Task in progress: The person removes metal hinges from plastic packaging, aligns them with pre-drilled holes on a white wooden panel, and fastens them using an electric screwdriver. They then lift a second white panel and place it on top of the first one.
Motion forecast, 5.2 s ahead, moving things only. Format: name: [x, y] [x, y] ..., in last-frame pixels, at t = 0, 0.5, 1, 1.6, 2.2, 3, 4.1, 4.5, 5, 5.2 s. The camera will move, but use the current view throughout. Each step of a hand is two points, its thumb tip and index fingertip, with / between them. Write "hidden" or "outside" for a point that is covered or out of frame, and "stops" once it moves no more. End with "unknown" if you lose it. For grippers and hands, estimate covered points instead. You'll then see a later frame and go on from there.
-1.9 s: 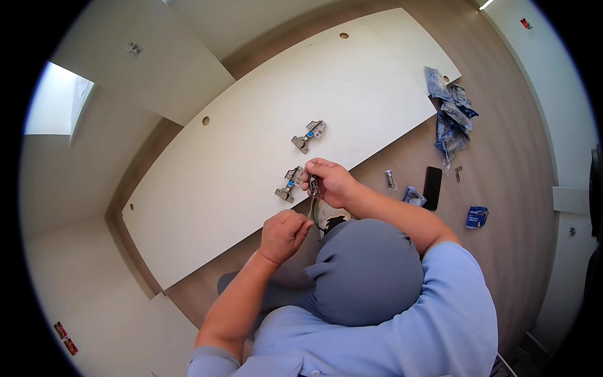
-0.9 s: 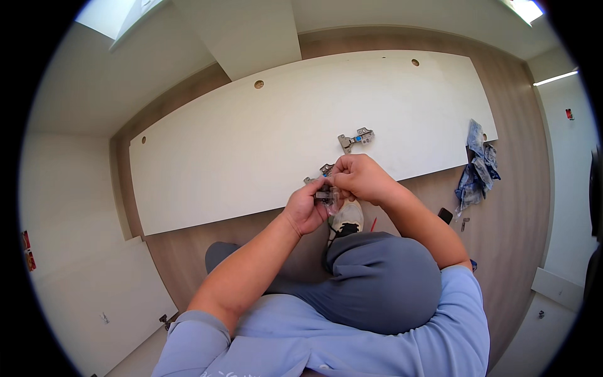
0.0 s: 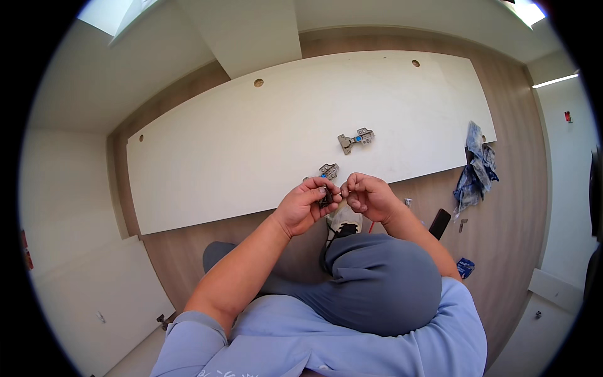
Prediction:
small clear plastic bag: hidden hidden hidden hidden hidden hidden hidden [426, 213] [478, 232] [478, 232]
handful of small screws: [326, 197] [321, 198] [322, 201] [322, 205] [322, 209] [313, 208] hidden hidden [244, 245] [253, 246]
left hand: [323, 188]/[329, 185] [321, 185]/[328, 184] [318, 190]/[329, 187] [325, 187]/[332, 195] [318, 187]/[328, 197] [309, 188]/[326, 193] [221, 252]/[223, 266] [237, 230]/[235, 245] [244, 232]/[250, 229] [256, 237]/[261, 234]
right hand: [358, 187]/[354, 188] [330, 200]/[325, 184] [345, 190]/[341, 187] [333, 205]/[331, 198] [353, 182]/[353, 190] [323, 205]/[322, 202] [309, 213]/[310, 210] [414, 213]/[416, 214] [444, 228]/[449, 224] [434, 218]/[438, 212]

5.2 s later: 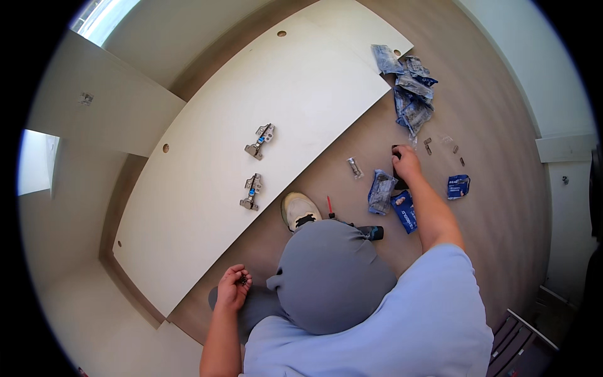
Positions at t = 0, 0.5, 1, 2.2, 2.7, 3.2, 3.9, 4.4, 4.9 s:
blue plastic hinge packet: hidden hidden [415, 116] [415, 116] [428, 117] [341, 119] [233, 248] [270, 138] [296, 155]
handful of small screws: [239, 281] hidden hidden hidden hidden [230, 242] hidden hidden hidden
teal and black electric screwdriver: [366, 232] [364, 230] [362, 227] [384, 232] [384, 232] hidden hidden hidden hidden
left hand: [237, 272]/[239, 268] [227, 296]/[230, 305] [220, 294]/[223, 303] [211, 277]/[216, 289] [224, 244]/[226, 258] [224, 224]/[231, 223] [190, 247]/[210, 247] [278, 221]/[264, 225] [274, 210]/[270, 219]
right hand: [394, 157]/[394, 149] [300, 152]/[294, 144] [340, 240]/[335, 217] [397, 149]/[403, 138] [431, 126]/[433, 118] [364, 89]/[360, 76] [185, 229]/[196, 218] [235, 81]/[241, 91] [303, 116]/[303, 123]

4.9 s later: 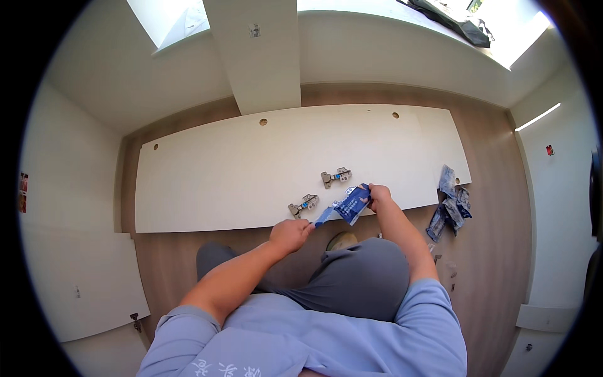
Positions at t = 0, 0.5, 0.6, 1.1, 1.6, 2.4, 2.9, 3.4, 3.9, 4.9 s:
metal hinge with blue clip: hidden [341, 193] [341, 193] [341, 193] [341, 193] [341, 193] [341, 193] [344, 187] [391, 166] [389, 108]
metal hinge with blue clip: hidden [352, 191] [352, 191] [352, 191] [350, 192] [420, 207] [438, 222] stops
blue plastic hinge packet: [351, 205] [365, 203] [370, 211] [465, 242] [465, 248] stops
left hand: [314, 229]/[304, 233] [304, 220]/[299, 229] [303, 224]/[299, 233] [271, 246]/[272, 251] [267, 246]/[268, 251] [262, 247]/[262, 250] [270, 244]/[273, 244] [259, 197]/[259, 205] [273, 156]/[271, 164] [266, 164]/[263, 172]
right hand: [368, 182]/[364, 187] [385, 183]/[382, 193] [390, 189]/[386, 198] [464, 260]/[458, 252] [352, 200]/[352, 186] [419, 216]/[421, 216] [422, 217]/[423, 217] [337, 209]/[333, 198] [393, 170]/[396, 168] [387, 114]/[393, 109]

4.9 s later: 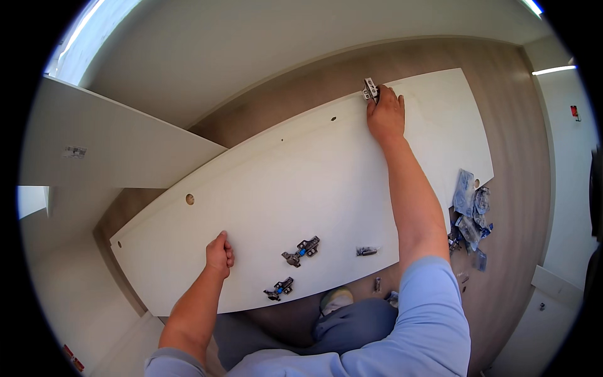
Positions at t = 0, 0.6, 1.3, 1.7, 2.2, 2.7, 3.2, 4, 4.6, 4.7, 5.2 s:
metal hinge with blue clip: [301, 252] [301, 252] [290, 237] [202, 194] [196, 187] [197, 183] [196, 177] [208, 175] stops
metal hinge with blue clip: [372, 94] [375, 112] stops
left hand: [223, 232]/[224, 246] [225, 232]/[226, 246] [219, 238]/[223, 250] [214, 256]/[220, 269] [218, 256]/[223, 269] [217, 255]/[223, 268] [216, 254]/[221, 267] [226, 254]/[231, 268] stops
right hand: [370, 100]/[380, 88] [386, 114]/[393, 98] [298, 233]/[290, 226] [195, 186]/[200, 178] [195, 182]/[188, 173] [203, 187]/[192, 178] [214, 197]/[211, 170] [210, 194]/[215, 174] [212, 179]/[215, 162] [207, 175]/[204, 155] [209, 170]/[206, 151]

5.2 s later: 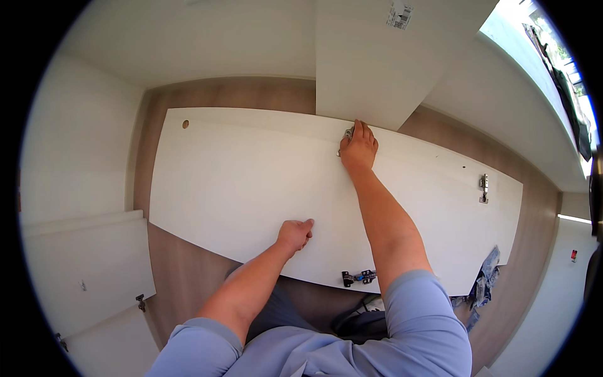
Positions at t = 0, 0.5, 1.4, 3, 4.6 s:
metal hinge with blue clip: [359, 278] [359, 277] [197, 127] [180, 115] [181, 115]
left hand: [312, 221]/[308, 236] [312, 218]/[307, 232] [228, 201]/[230, 215] [231, 208]/[236, 225] [236, 212]/[240, 229]
right hand: [350, 138]/[359, 121] [371, 275]/[366, 257] [218, 122]/[215, 119] [197, 149]/[189, 131] [193, 125]/[197, 102]

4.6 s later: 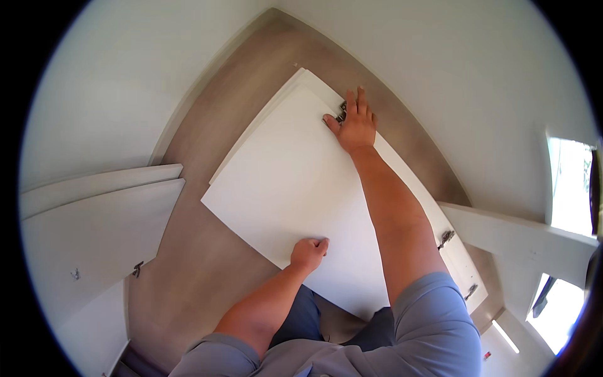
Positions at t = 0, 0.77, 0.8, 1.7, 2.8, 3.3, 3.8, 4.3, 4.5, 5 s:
metal hinge with blue clip: [344, 113] [355, 132] stops
shorter white wooden panel: [528, 250] [528, 250] [528, 250] [556, 235] [554, 282] [437, 346] [434, 330] [435, 317] [431, 316] [423, 299]
left hand: [326, 241]/[321, 256] [303, 221]/[299, 233] [302, 228]/[298, 240] [304, 307]/[299, 314] unknown
right hand: [329, 117]/[350, 94] [400, 281]/[403, 282] [404, 284]/[407, 285] [566, 264]/[567, 245] [496, 285]/[500, 277] [468, 357]/[472, 364] [448, 354]/[450, 354] [442, 332]/[444, 330] [436, 329]/[438, 327] [412, 317]/[418, 314]

